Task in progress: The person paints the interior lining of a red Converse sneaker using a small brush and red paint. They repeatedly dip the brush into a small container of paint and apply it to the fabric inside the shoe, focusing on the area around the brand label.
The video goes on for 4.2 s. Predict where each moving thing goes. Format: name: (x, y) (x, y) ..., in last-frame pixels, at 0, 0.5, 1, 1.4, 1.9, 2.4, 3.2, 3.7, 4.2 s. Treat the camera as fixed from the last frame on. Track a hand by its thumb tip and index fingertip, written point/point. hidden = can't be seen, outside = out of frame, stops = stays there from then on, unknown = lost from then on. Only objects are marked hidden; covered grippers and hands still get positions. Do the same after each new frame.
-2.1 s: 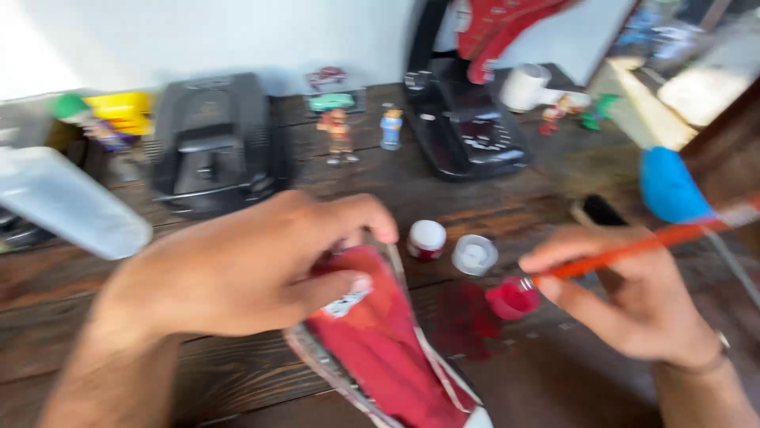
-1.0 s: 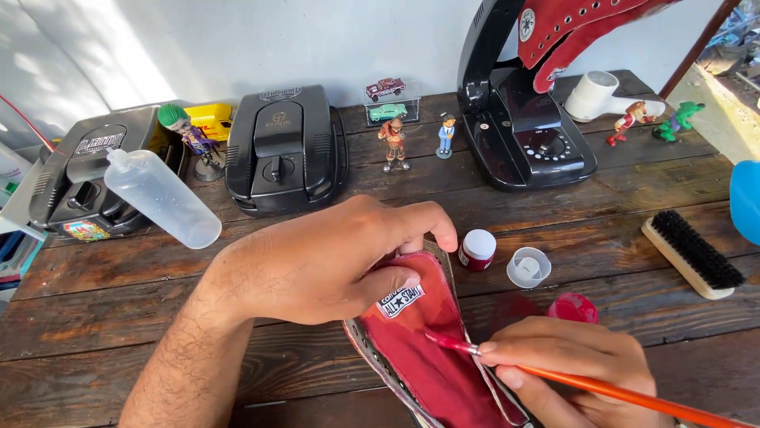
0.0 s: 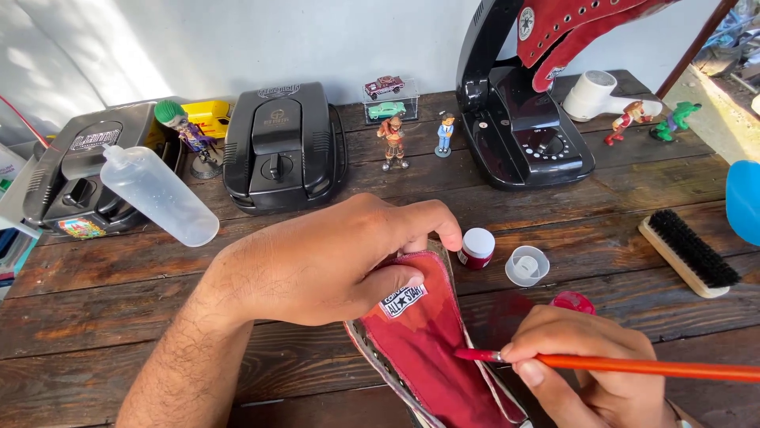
orange-handled paintbrush: (612, 364) (613, 372) (681, 311) (673, 190) (680, 208) (759, 187) (564, 368) (566, 373) (553, 372)
left hand: (412, 270)/(455, 256) (427, 273)/(470, 256) (425, 270)/(461, 255) (426, 268)/(450, 245) (420, 269)/(446, 243) (407, 269)/(405, 278) (426, 262)/(421, 277) (418, 265)/(415, 282) (430, 265)/(422, 285)
right hand: (521, 356)/(508, 355) (511, 341)/(495, 332) (590, 325)/(574, 325) (586, 287)/(585, 298) (574, 297)/(563, 310) (612, 280)/(610, 287) (519, 341)/(509, 325) (514, 345)/(498, 338) (507, 344)/(487, 336)

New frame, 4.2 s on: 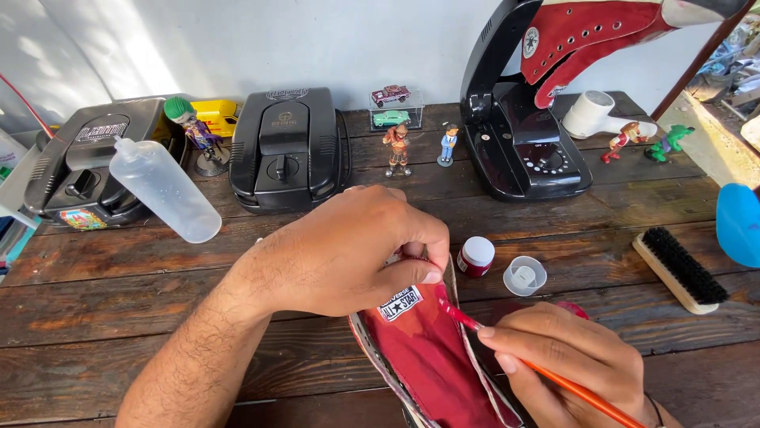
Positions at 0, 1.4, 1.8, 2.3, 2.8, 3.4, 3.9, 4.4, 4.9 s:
red Converse sneaker: (427, 352) (431, 352) (434, 351) (443, 343) (425, 347) (425, 350) (424, 351) (431, 348) (433, 345)
orange-handled paintbrush: (549, 373) (721, 219) (726, 220) (757, 278) (544, 374) (540, 383) (544, 379) (661, 360) (690, 232)
left hand: (435, 265)/(426, 284) (409, 275)/(411, 270) (405, 276)/(391, 266) (413, 265)/(416, 257) (426, 261)/(438, 256) (423, 260)/(435, 255) (412, 257)/(427, 258) (421, 263)/(422, 263) (410, 270)/(403, 270)
right hand: (505, 345)/(486, 337) (588, 304)/(585, 320) (592, 302)/(588, 315) (623, 290)/(609, 295) (522, 356)/(498, 341) (499, 358)/(480, 355) (510, 358)/(487, 349) (568, 339)/(538, 328) (591, 308)/(578, 321)

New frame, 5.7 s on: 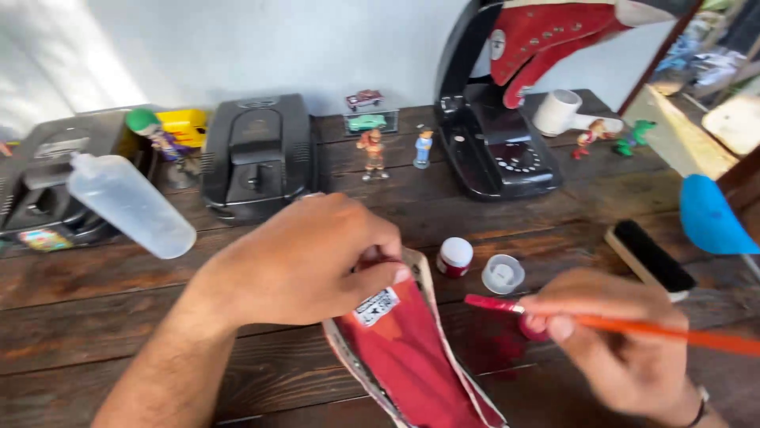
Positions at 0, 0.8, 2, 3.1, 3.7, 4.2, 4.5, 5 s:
red Converse sneaker: (406, 352) (402, 360) (400, 361) (400, 367) (405, 368) (406, 352) stops
orange-handled paintbrush: (623, 327) (501, 366) (514, 366) (526, 378) (511, 380) (751, 259) (694, 224) (743, 208)
left hand: (404, 271)/(371, 286) (406, 268)/(391, 287) (404, 267)/(376, 289) (418, 273)/(388, 295) (423, 272)/(392, 296) (395, 295)/(373, 310) (368, 306)/(337, 307) (373, 297)/(342, 307)
right hand: (551, 322)/(524, 303) (467, 348)/(452, 332) (477, 338)/(457, 324) (488, 351)/(466, 352) (476, 358)/(458, 347) (609, 281)/(587, 285) (569, 302)/(558, 309) (579, 291)/(571, 299)

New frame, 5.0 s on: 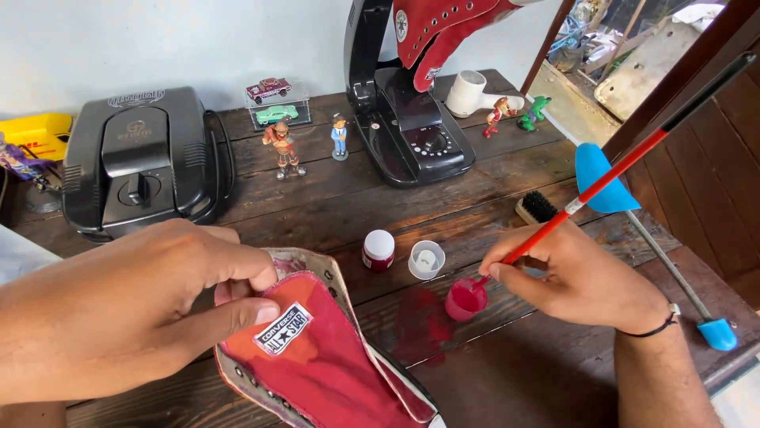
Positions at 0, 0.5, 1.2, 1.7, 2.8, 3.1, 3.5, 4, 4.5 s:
red Converse sneaker: (323, 363) (297, 376) (287, 382) (286, 383) (281, 385) (282, 385) (283, 384) (279, 386) (285, 385)
orange-handled paintbrush: (614, 174) (523, 265) (367, 396) (375, 386) (343, 402) (346, 399) (355, 395) (372, 391) (442, 357)
left hand: (278, 312)/(244, 329) (268, 307)/(204, 324) (271, 293)/(198, 308) (272, 296)/(198, 313) (260, 296)/(187, 311) (265, 298)/(190, 313) (263, 301)/(186, 313) (263, 303)/(183, 317) (252, 312)/(191, 322)
right hand: (489, 269)/(484, 277) (510, 265)/(483, 257) (349, 392)/(338, 381) (353, 375)/(338, 365) (327, 403)/(325, 390) (331, 389)/(318, 380) (329, 384)/(313, 379) (337, 375)/(324, 368) (358, 338)/(350, 327)

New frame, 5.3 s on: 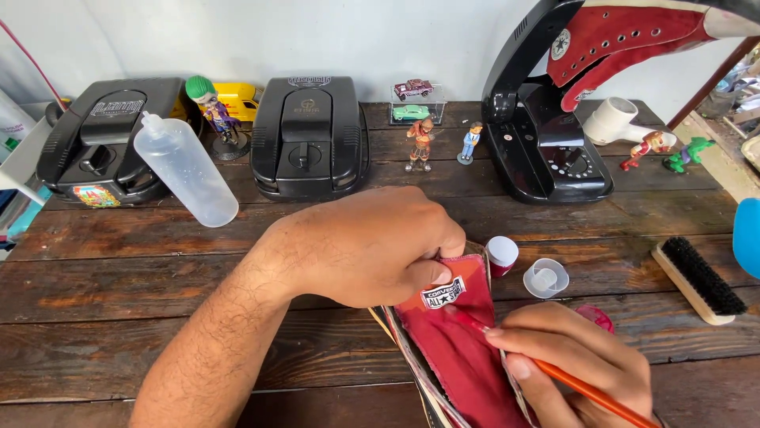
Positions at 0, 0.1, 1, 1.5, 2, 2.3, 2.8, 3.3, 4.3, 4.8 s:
orange-handled paintbrush: (556, 372) (566, 377) (520, 384) (659, 388) outside outside outside (543, 393) (549, 391) (561, 381)
left hand: (431, 262)/(400, 267) (429, 262)/(398, 265) (440, 258)/(401, 267) (434, 262)/(400, 271) (463, 270)/(445, 277) (464, 262)/(478, 231) (452, 258)/(480, 235) (438, 258)/(480, 240) (446, 263)/(481, 246) (442, 262)/(482, 247)
right hand: (512, 351)/(491, 337) (516, 353)/(494, 347) (496, 375)/(473, 358) (593, 373)/(563, 363) (646, 327)/(630, 327) (644, 327)/(626, 325) (691, 332)/(667, 339) (522, 388)/(494, 362) (509, 368)/(494, 351) (520, 350)/(503, 331)

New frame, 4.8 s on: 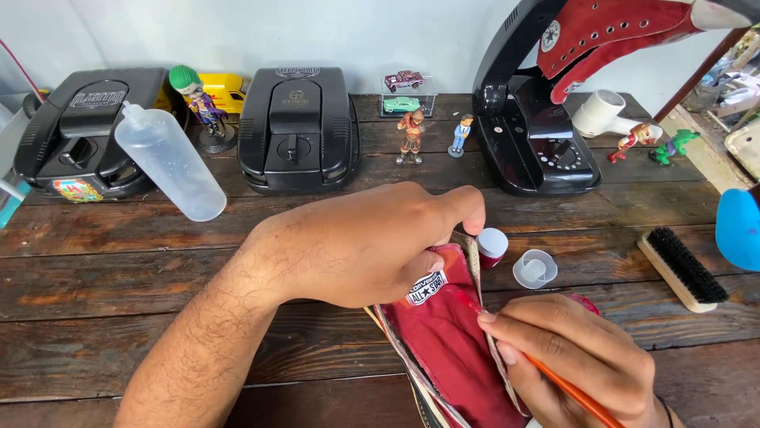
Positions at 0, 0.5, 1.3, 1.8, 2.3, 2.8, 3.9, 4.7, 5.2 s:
orange-handled paintbrush: (544, 369) (541, 383) (700, 361) (693, 271) outside outside outside outside (715, 329)
left hand: (427, 253)/(467, 238) (422, 255)/(466, 243) (445, 250)/(461, 233) (372, 246)/(376, 250) (258, 264)/(271, 278) (279, 261)/(284, 272) (279, 282)/(284, 291) (275, 272)/(278, 279) (281, 263)/(281, 275)
right hand: (505, 339)/(488, 320) (504, 362)/(482, 348) (661, 344)/(622, 323) (687, 272)/(678, 261) (657, 304)/(658, 312) (652, 296)/(652, 309) outside (548, 417)/(546, 424) (668, 329)/(657, 317)

